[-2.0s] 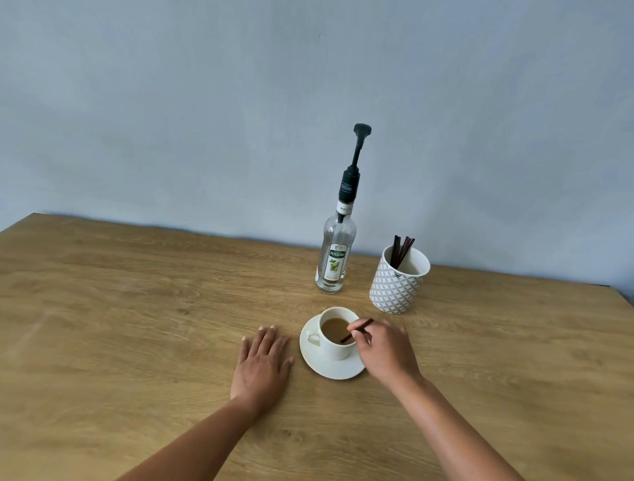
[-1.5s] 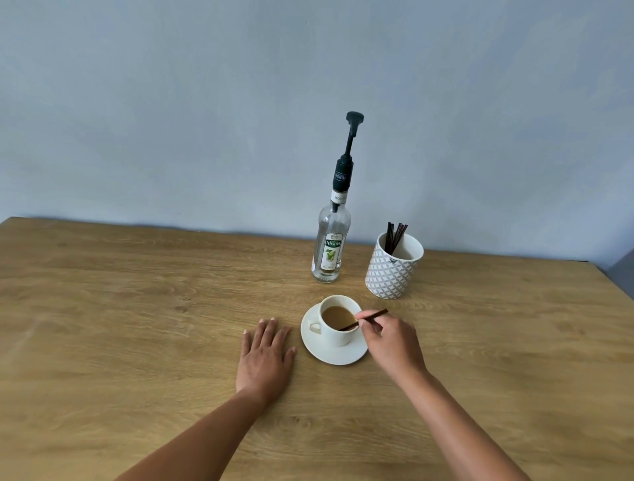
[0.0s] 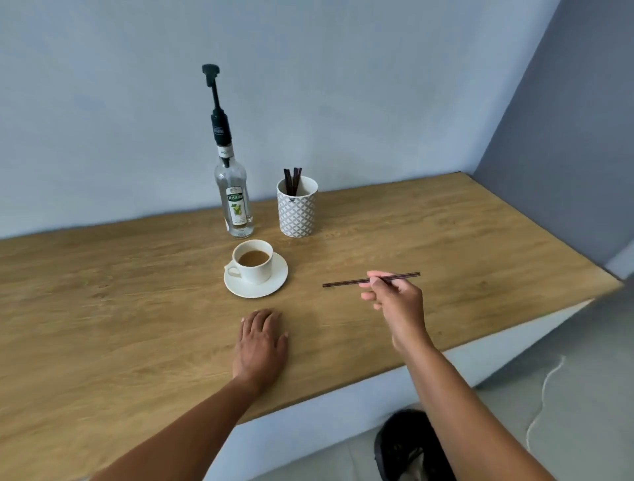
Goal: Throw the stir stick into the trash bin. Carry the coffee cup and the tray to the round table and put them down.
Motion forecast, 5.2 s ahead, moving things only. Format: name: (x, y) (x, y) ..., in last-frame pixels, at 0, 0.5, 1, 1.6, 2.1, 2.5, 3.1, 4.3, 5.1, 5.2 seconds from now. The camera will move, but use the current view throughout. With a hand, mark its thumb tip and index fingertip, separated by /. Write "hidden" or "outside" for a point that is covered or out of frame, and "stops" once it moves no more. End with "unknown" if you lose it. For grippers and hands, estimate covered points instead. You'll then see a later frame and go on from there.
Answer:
dark brown stir stick: (371, 280) (549, 419) (477, 447) hidden hidden hidden hidden hidden hidden hidden
white coffee cup: (254, 262) (254, 262) (254, 262) (254, 262) (254, 262) (254, 262) (258, 261) (253, 262) (197, 301) (185, 314)
white saucer: (257, 276) (257, 276) (257, 276) (257, 276) (257, 276) (257, 276) (260, 277) (257, 278) (208, 316) (196, 328)
left hand: (285, 331)/(277, 310) (380, 338)/(369, 317) (386, 332)/(376, 312) (376, 334)/(375, 321) (305, 314)/(309, 309) (237, 290)/(229, 288) (234, 270)/(233, 261) (233, 284)/(226, 273) (183, 335)/(166, 329) (170, 352)/(151, 347)
right hand: (374, 280)/(368, 275) (552, 424)/(542, 414) (522, 449)/(519, 433) (478, 382)/(468, 370) (357, 298)/(348, 291) (299, 273)/(290, 268) (286, 266)/(292, 260) (273, 265)/(273, 252) (222, 290)/(211, 278) (211, 302)/(197, 289)

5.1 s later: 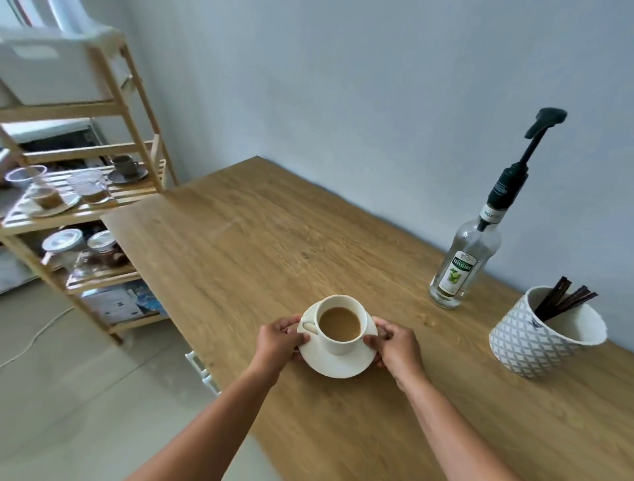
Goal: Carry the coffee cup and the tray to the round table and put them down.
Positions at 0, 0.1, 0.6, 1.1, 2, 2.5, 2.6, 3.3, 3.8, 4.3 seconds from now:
white coffee cup: (340, 324) (322, 325) (187, 355) outside outside outside outside hidden hidden hidden
white saucer: (337, 343) (320, 343) (189, 376) outside outside outside outside hidden hidden hidden
left hand: (307, 340)/(304, 322) (288, 343)/(285, 325) (145, 390)/(144, 367) outside outside outside outside unknown
right hand: (365, 335)/(367, 316) (348, 336)/(348, 315) (220, 362)/(215, 343) outside/(3, 411) outside outside outside unknown

